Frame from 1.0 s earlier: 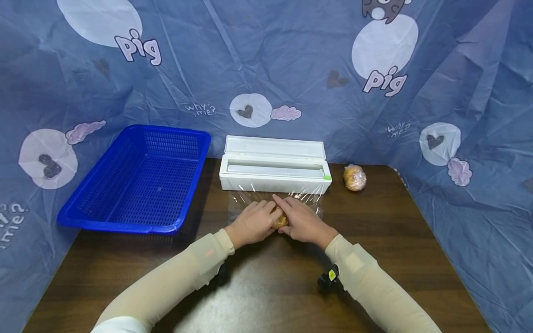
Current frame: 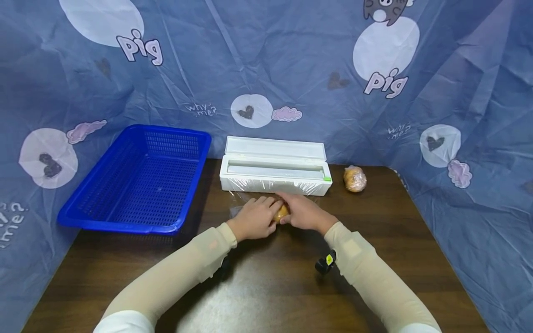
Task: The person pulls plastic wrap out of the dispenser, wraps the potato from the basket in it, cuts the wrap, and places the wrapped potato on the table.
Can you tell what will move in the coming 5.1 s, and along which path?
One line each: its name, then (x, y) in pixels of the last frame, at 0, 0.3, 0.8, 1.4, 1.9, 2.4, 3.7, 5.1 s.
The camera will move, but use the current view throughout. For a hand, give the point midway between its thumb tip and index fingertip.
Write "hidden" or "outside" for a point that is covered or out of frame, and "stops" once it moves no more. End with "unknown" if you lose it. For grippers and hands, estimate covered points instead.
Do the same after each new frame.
clear plastic wrap sheet: (277, 202) (278, 202) (279, 199) (281, 203) (294, 209) (274, 214) stops
left hand: (277, 209) (277, 207) (277, 202) (278, 203) (293, 204) (326, 182) (313, 185) (266, 178)
right hand: (274, 204) (275, 204) (274, 201) (293, 189) (316, 180) stops

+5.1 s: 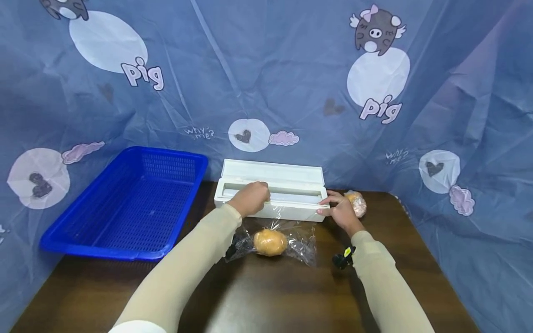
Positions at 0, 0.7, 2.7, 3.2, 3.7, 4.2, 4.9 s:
left hand: (263, 199) (244, 196) (236, 196) (270, 238) stops

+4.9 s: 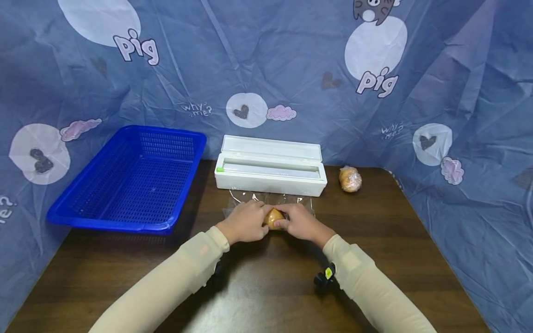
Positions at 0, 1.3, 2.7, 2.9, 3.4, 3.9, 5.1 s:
clear plastic wrap sheet: (272, 211) (270, 217) (267, 213) (267, 212) (269, 212) (271, 214) (269, 226)
left hand: (268, 214) (269, 212) (262, 199) (262, 199) (266, 202) (261, 208) (262, 216)
right hand: (269, 212) (274, 209) (265, 209) (265, 207) (266, 206) (264, 209) (273, 231)

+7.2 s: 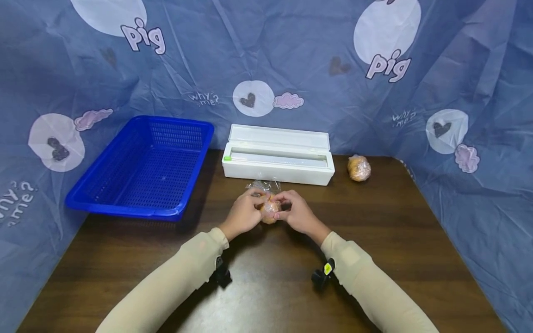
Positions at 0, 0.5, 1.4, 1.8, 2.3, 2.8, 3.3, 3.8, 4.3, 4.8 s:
right hand: (270, 206) (268, 203) (271, 197) (273, 194) (275, 193) (271, 185) (264, 190) (264, 189) (264, 183) (267, 194)

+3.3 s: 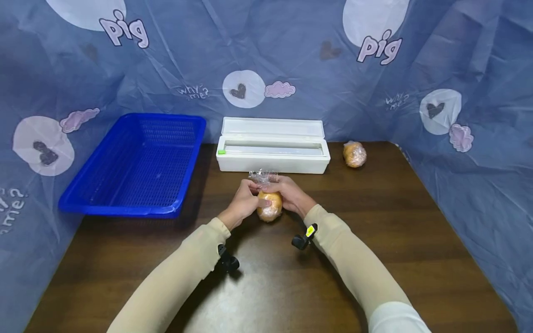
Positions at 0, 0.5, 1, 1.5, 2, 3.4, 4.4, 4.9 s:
yellow potato: (269, 205) (270, 205) (270, 203) (268, 205) (267, 207) (267, 206) (287, 205) (326, 190)
clear plastic wrap sheet: (268, 199) (269, 200) (270, 200) (268, 205) (267, 207) (267, 206) (287, 205) (326, 190)
left hand: (262, 193) (262, 195) (261, 195) (262, 193) (264, 194) (260, 193) (249, 164) (248, 161)
right hand: (260, 182) (259, 182) (259, 175) (263, 187) (263, 201) (262, 203) (278, 206) (315, 194)

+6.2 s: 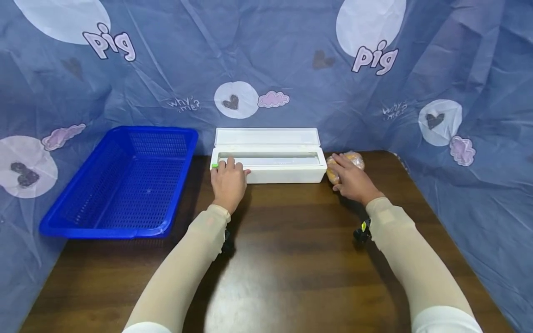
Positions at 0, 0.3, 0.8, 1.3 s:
right hand: (325, 176) (322, 171) (321, 167) (345, 163)

